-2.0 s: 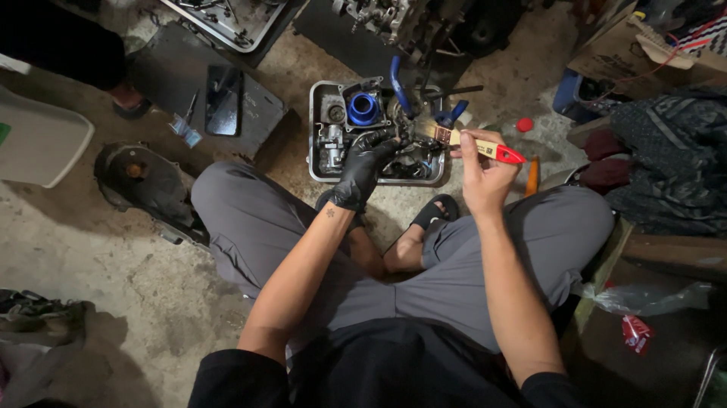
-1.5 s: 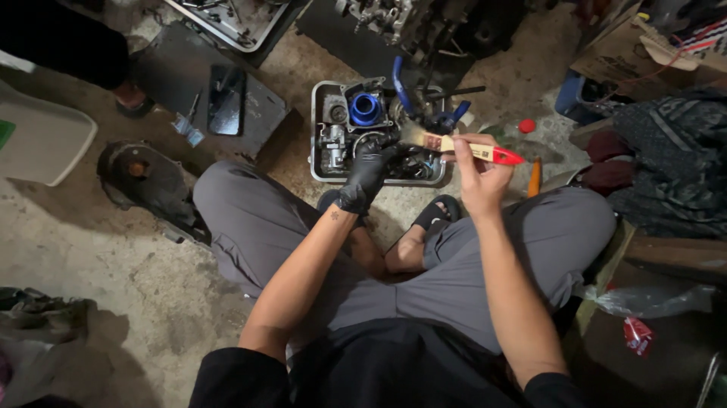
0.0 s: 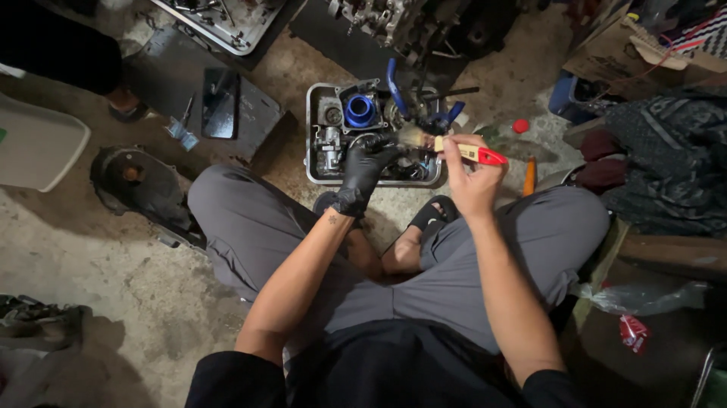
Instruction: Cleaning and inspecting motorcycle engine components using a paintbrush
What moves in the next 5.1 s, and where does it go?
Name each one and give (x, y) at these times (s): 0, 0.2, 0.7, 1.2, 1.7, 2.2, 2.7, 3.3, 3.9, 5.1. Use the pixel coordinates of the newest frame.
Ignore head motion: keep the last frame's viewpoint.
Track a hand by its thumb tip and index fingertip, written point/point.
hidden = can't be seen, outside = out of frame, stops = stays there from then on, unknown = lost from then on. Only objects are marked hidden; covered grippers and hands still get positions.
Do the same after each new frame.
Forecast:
wooden paintbrush with red tip: (451, 146) (451, 148) (449, 148) (447, 145) (452, 144) (457, 145) (470, 139) (453, 148) (440, 158) (435, 157)
small metal engine part: (396, 143) (395, 144) (395, 144) (393, 143) (393, 144) (392, 150) (395, 147) (387, 150) stops
left hand: (407, 150)/(399, 139) (403, 150)/(396, 139) (403, 149)/(395, 135) (401, 153)/(394, 137) (402, 152)/(395, 138) (400, 149)/(396, 138) (401, 144)/(397, 136) (397, 142)/(393, 136) (397, 145)/(393, 135) (389, 144)/(388, 137)
right hand: (448, 141)/(448, 143) (449, 143)/(449, 145) (447, 142)/(446, 145) (447, 139)/(446, 142) (451, 139)/(449, 141) (463, 136)/(459, 138) (476, 131)/(472, 132) (452, 143)/(450, 142) (429, 158)/(428, 157) (427, 159)/(427, 159)

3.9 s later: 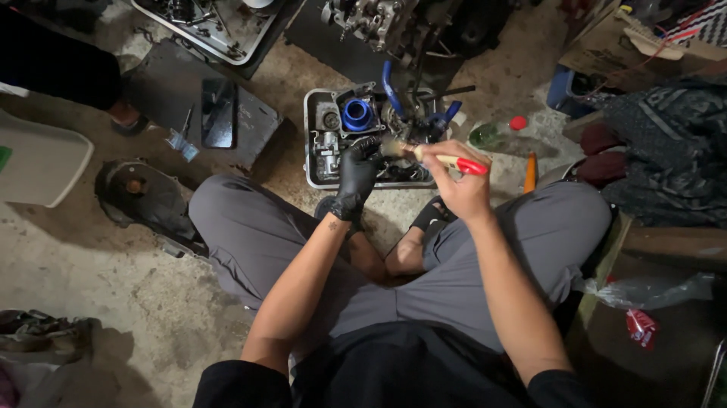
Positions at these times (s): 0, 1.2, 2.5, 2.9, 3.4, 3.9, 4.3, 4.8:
wooden paintbrush with red tip: (435, 156) (429, 156) (438, 154) (441, 147) (440, 152) (445, 149) stops
right hand: (424, 157)/(423, 156) (422, 158)/(422, 158) (431, 151)/(429, 153) (435, 143)/(433, 144) (434, 148)/(431, 151) (444, 145)/(441, 146) stops

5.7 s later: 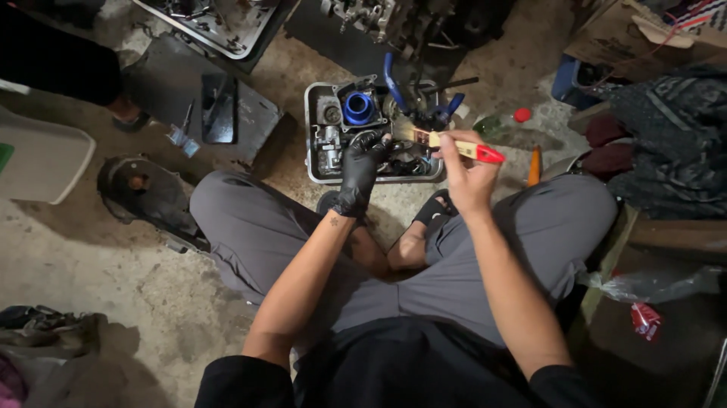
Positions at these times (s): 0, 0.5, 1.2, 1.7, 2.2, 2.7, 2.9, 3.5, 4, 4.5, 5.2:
wooden paintbrush with red tip: (446, 143) (450, 139) (477, 132) (487, 135) stops
small metal engine part: (387, 139) (392, 143) (367, 127) hidden hidden hidden hidden hidden hidden hidden hidden
left hand: (393, 134)/(391, 131) (400, 140)/(395, 135) (374, 125)/(369, 121) (366, 147)/(360, 151) (368, 129)/(366, 133) (352, 140)/(354, 143) (337, 144)/(337, 145) (357, 154)/(356, 156) (353, 159)/(351, 158) (348, 162)/(354, 163) (356, 159)/(355, 162)
right hand: (444, 139)/(443, 139) (449, 133)/(447, 136) (472, 126)/(471, 131) (489, 126)/(486, 129) stops

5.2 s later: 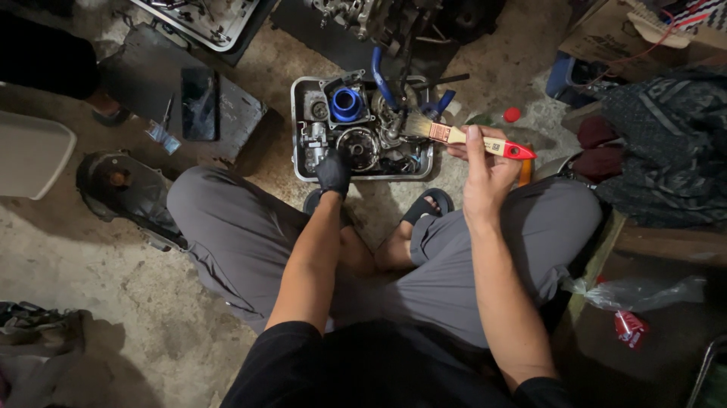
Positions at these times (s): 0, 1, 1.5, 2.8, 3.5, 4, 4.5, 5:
wooden paintbrush with red tip: (469, 138) (467, 142) (467, 141) (432, 151) (466, 132) (456, 135) (443, 148) (466, 132)
small dark metal gear-like part: hidden hidden (373, 123) (371, 133) (379, 138) (380, 141) (373, 142) (381, 143)
left hand: (344, 155)/(342, 158) (351, 153)/(350, 156) (390, 124)/(384, 121) (375, 128)/(380, 126) (387, 139)/(386, 131) (386, 143)/(389, 134) (385, 150)/(383, 142) (384, 143)/(385, 140)
right hand: (474, 128)/(467, 132) (470, 130)/(465, 133) (470, 130)/(465, 133) (427, 147)/(429, 147) (463, 130)/(459, 132) (457, 129)/(455, 132) (447, 137)/(442, 137) (467, 126)/(467, 127)

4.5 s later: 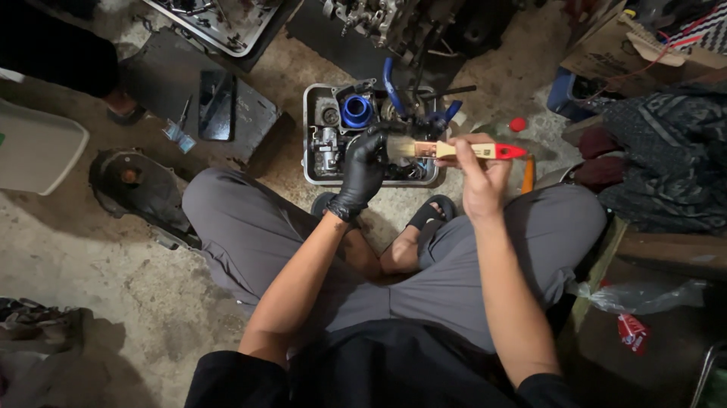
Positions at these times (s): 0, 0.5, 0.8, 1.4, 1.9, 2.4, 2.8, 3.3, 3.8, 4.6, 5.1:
wooden paintbrush with red tip: (457, 150) (479, 135) (465, 145) (475, 137) (472, 140) (468, 141) (464, 140) (465, 145) (457, 150) (469, 142) (470, 139)
left hand: (399, 151)/(398, 143) (399, 144)/(401, 141) (406, 146)/(404, 146) (408, 151)/(404, 145) (408, 160)/(403, 145) (405, 154)/(397, 136) (406, 150)/(404, 143) (400, 146)/(400, 138) (405, 159)/(404, 140) (397, 168)/(400, 154) (402, 159)/(406, 152)
right hand: (461, 139)/(456, 140) (480, 129)/(479, 131) (466, 136)/(462, 139) (478, 132)/(475, 132) (479, 133)/(477, 133) (475, 131)/(473, 131) (467, 134)/(464, 135) (473, 138)/(468, 137) (457, 143)/(456, 143) (464, 138)/(463, 140) (466, 134)/(465, 137)

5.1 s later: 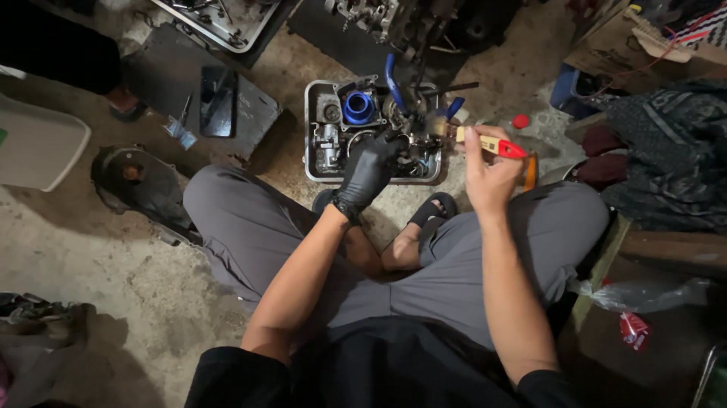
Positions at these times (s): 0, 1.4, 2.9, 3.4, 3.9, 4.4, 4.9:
wooden paintbrush with red tip: (473, 137) (473, 142) (468, 144) (470, 137) (463, 141) (453, 147) (453, 147)
left hand: (404, 157)/(408, 150) (401, 156)/(411, 137) (400, 144)/(400, 135) (396, 147)/(397, 132) (402, 150)/(400, 140) (401, 153)/(395, 139) (403, 152)/(400, 144)
right hand: (469, 132)/(468, 135) (473, 136)/(470, 138) (472, 138)/(469, 139) (476, 133)/(473, 133) (461, 137)/(461, 138) (449, 139)/(450, 142) (448, 141)/(448, 142)

